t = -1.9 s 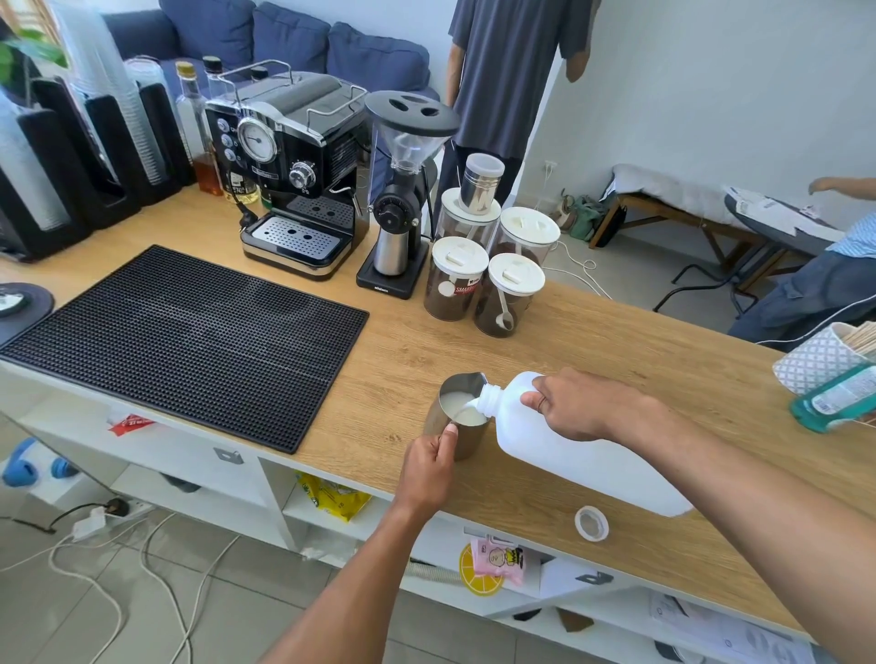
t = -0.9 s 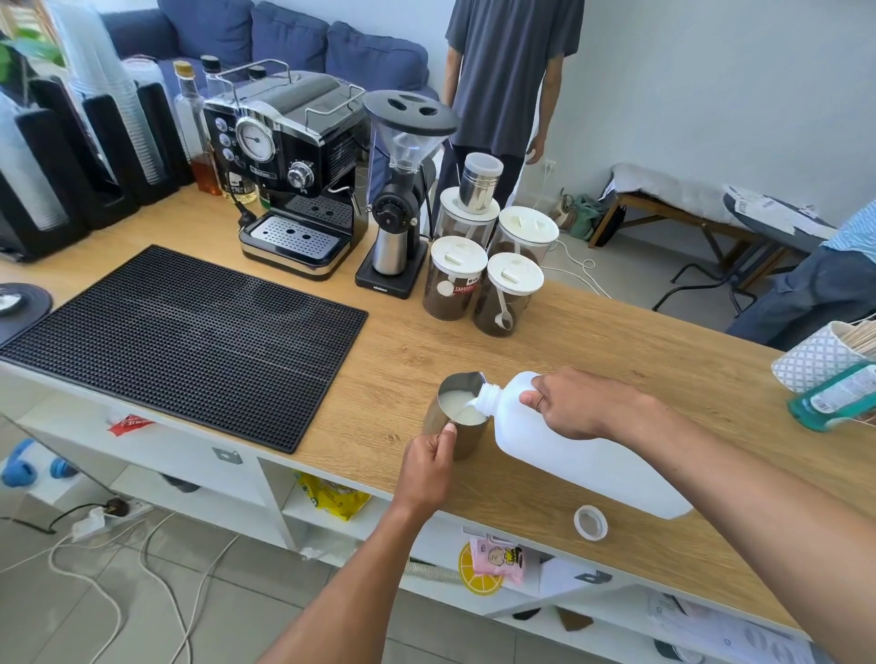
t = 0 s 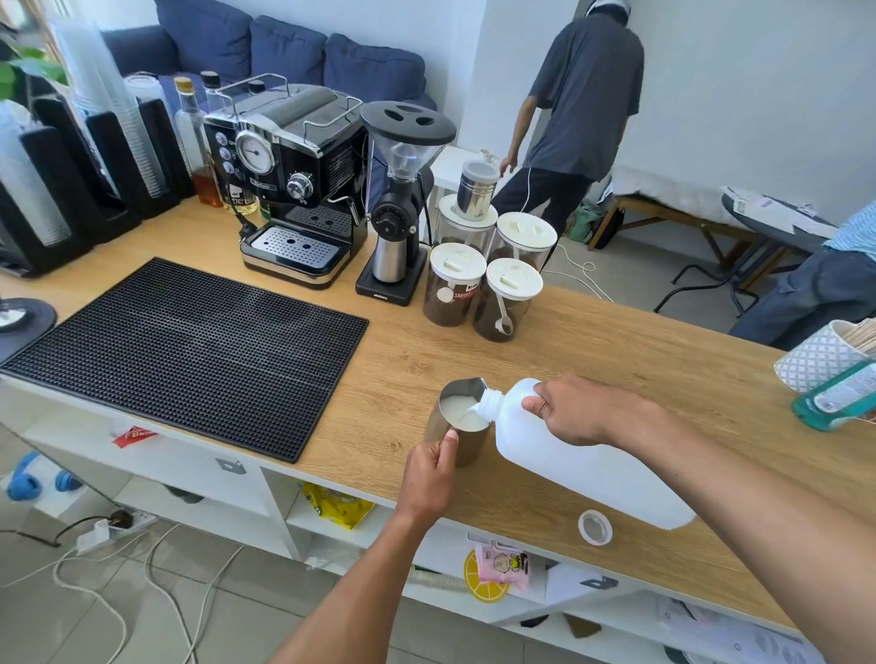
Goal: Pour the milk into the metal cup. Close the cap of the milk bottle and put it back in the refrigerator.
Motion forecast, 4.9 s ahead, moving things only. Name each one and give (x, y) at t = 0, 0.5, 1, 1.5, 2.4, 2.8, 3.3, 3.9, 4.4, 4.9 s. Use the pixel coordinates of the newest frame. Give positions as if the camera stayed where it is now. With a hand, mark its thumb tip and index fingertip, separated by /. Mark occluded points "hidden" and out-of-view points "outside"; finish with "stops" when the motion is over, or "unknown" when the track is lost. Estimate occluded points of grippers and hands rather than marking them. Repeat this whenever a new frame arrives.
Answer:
white plastic milk bottle: (586, 457) (580, 470) (581, 438) (562, 404) (562, 427) (562, 443) stops
white bottle cap: (594, 527) (594, 527) (594, 527) (594, 527) (594, 527) (594, 527) (594, 527) (610, 515) (681, 409) (643, 390)
left hand: (453, 432)/(440, 473) (453, 431)/(441, 470) (452, 427)/(441, 462) (453, 423)/(442, 458) (460, 414)/(460, 451) (487, 426)/(458, 411) (576, 485)/(524, 402) stops
right hand: (524, 395)/(548, 413) (535, 398)/(562, 426) (565, 363)/(576, 394) (592, 351)/(585, 382) (610, 399)/(597, 443) (612, 413)/(597, 457) (646, 430)/(606, 460) (581, 519)/(597, 500) (633, 425)/(647, 392) (600, 407)/(601, 356)

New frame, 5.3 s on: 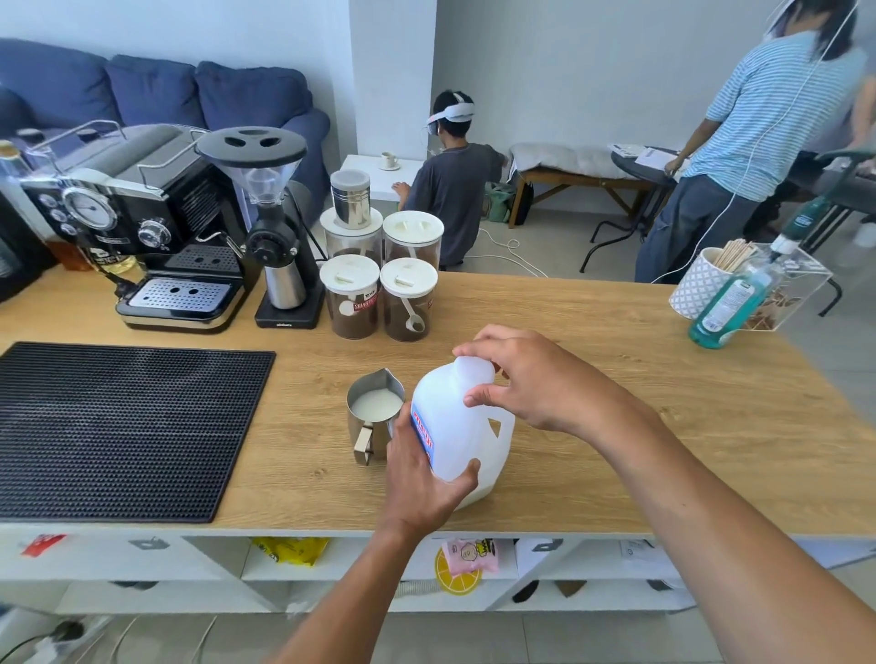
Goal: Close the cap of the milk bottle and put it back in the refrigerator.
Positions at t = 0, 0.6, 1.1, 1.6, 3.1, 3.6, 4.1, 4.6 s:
white plastic milk bottle: (463, 430) (463, 431) (462, 429) (461, 433) (459, 437) (457, 429) (461, 434) (568, 501)
white bottle cap: (474, 370) (472, 370) (473, 369) (473, 372) (469, 371) (473, 374) (479, 376) (605, 410)
left hand: (479, 461)/(423, 396) (477, 460)/(419, 392) (478, 460)/(422, 392) (478, 460)/(425, 392) (478, 462)/(424, 392) (481, 461)/(426, 389) (482, 476)/(430, 396) (584, 540)/(534, 458)
right hand: (459, 395)/(447, 347) (451, 399)/(461, 362) (454, 371)/(456, 344) (448, 388)/(468, 359) (446, 365)/(479, 366) (511, 407)/(490, 437) (523, 409)/(499, 448) (651, 468)/(612, 510)

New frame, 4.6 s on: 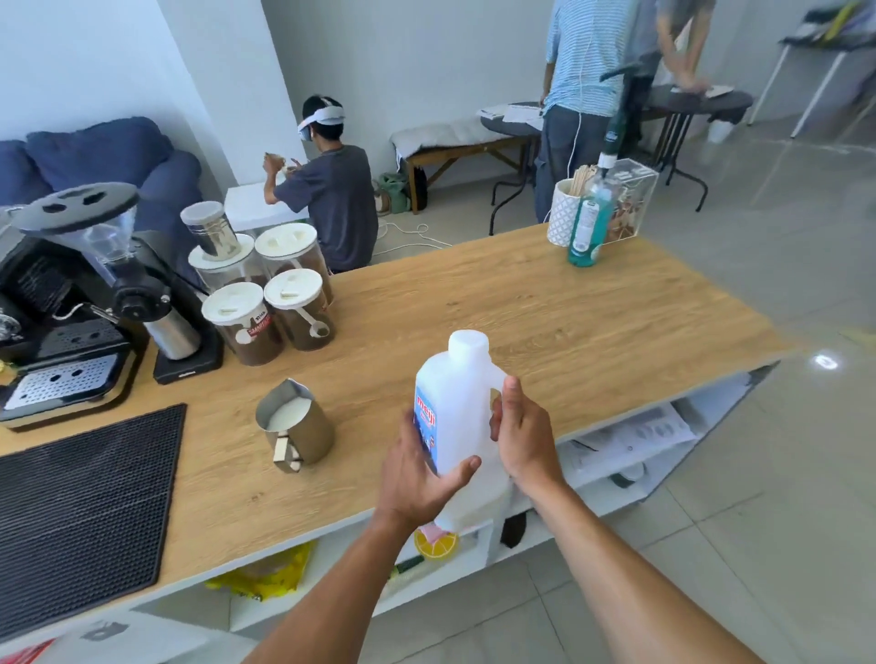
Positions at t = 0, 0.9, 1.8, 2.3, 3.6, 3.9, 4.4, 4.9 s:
white plastic milk bottle: (461, 431) outside hidden hidden hidden hidden hidden hidden
white bottle cap: (468, 344) outside hidden hidden hidden hidden hidden hidden
left hand: (480, 458)/(433, 407) outside unknown
right hand: (510, 378)/(499, 425) outside unknown

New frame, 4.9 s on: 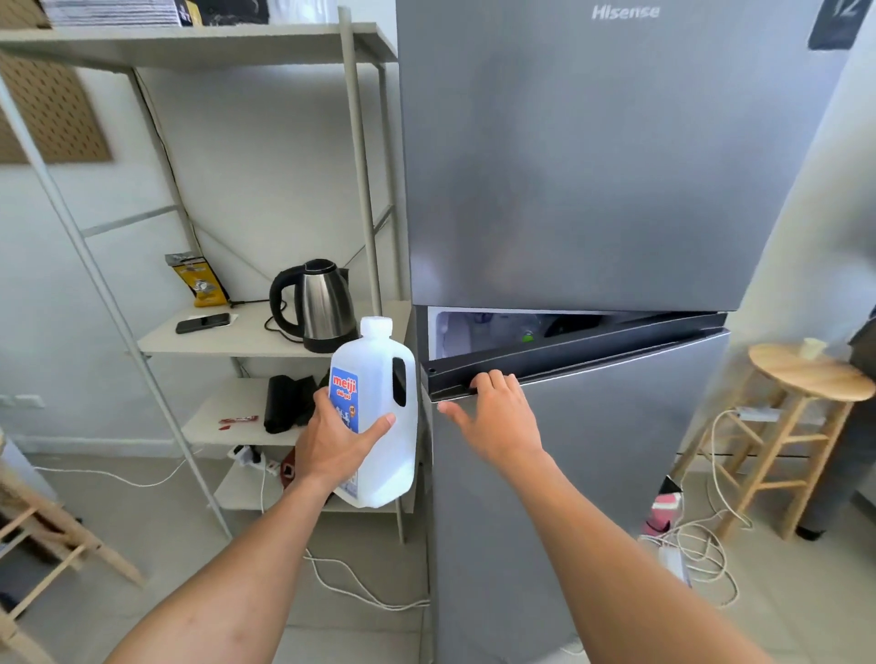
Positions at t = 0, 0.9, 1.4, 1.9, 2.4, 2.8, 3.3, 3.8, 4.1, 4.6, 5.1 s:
white plastic milk bottle: (374, 416) (482, 563) (586, 610) (709, 647) outside outside outside (572, 621) (581, 618) (596, 625) (613, 640)
white bottle cap: (375, 327) (510, 440) (636, 480) (757, 510) (811, 537) (722, 546) (659, 609) (575, 582) (583, 598) (592, 626) (614, 641)
gray lower refrigerator door: (582, 472) (605, 605) (694, 650) (728, 641) (741, 631) (839, 609) stops
left hand: (390, 417)/(341, 399) (504, 559)/(440, 506) (606, 610)/(529, 533) (731, 660)/(637, 573) outside/(682, 588) outside/(626, 604) outside/(572, 625) (572, 647)/(557, 579) (571, 644)/(564, 570) (579, 646)/(577, 585) (588, 649)/(596, 598)
right hand: (440, 399)/(471, 389) (610, 574)/(674, 573) outside outside outside outside outside (571, 627)/(584, 647) (592, 651)/(592, 655) outside outside

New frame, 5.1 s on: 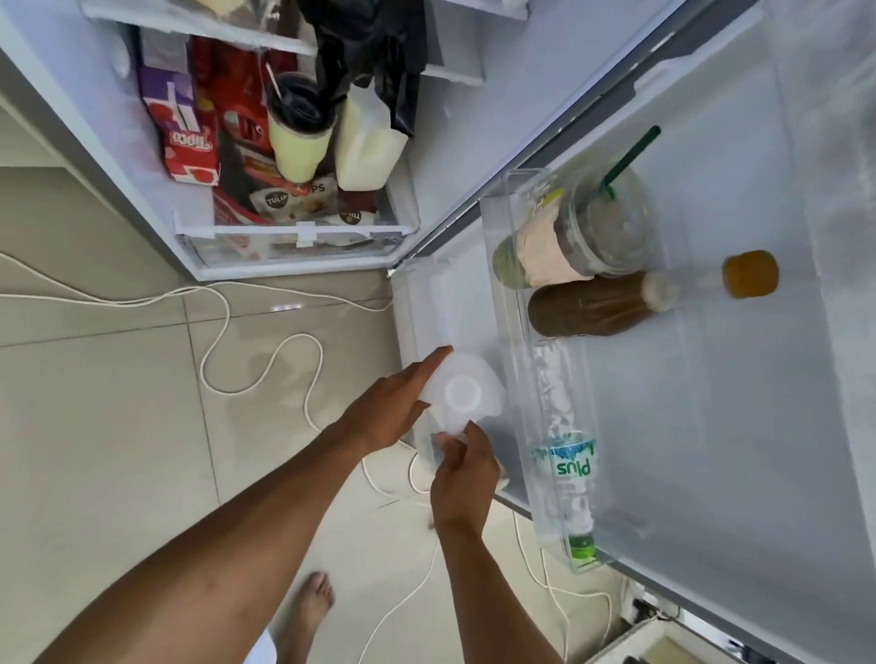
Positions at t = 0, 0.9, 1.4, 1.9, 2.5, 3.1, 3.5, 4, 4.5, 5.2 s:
white bottle cap: (463, 393) (496, 391) (489, 385) (482, 396) hidden hidden hidden hidden hidden hidden
gray lower refrigerator door: (664, 342) (664, 342) (664, 342) (664, 342) (664, 342) (664, 342) (619, 349) (621, 366) (539, 364) (472, 325)
left hand: (425, 401)/(447, 345) (435, 383)/(461, 349) (424, 380)/(434, 349) (408, 373)/(395, 389) (446, 435)/(415, 514) unknown
right hand: (457, 443)/(449, 432) (451, 419)/(448, 418) (448, 413)/(452, 410) (441, 415)/(426, 442) (590, 465)/(571, 535) unknown

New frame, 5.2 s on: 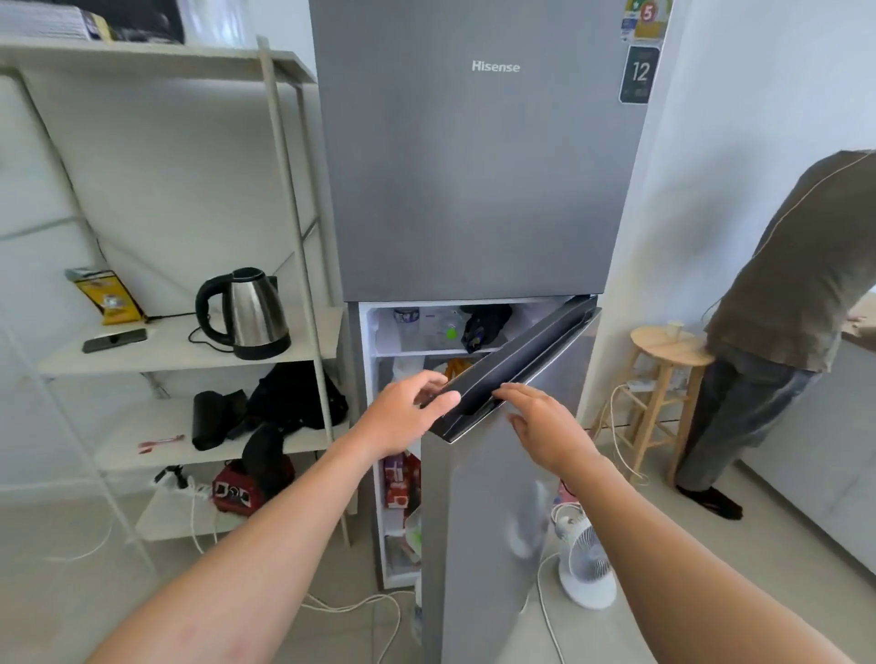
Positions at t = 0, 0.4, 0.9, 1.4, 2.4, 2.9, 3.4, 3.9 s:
gray lower refrigerator door: (500, 486) (479, 462) (474, 439) (471, 424) (470, 416) (468, 411) (478, 404) (482, 396)
left hand: (456, 393)/(450, 380) (409, 375)/(414, 350) (377, 336)/(382, 301) (363, 320)/(367, 267) (354, 313)/(369, 267) (353, 310)/(368, 264) (374, 314)/(370, 269) (334, 373)/(323, 383)
right hand: (518, 412)/(494, 390) (475, 390)/(456, 362) (437, 362)/(425, 331) (424, 343)/(415, 312) (423, 339)/(413, 309) (420, 336)/(414, 307) (422, 344)/(416, 311) (375, 408)/(378, 416)

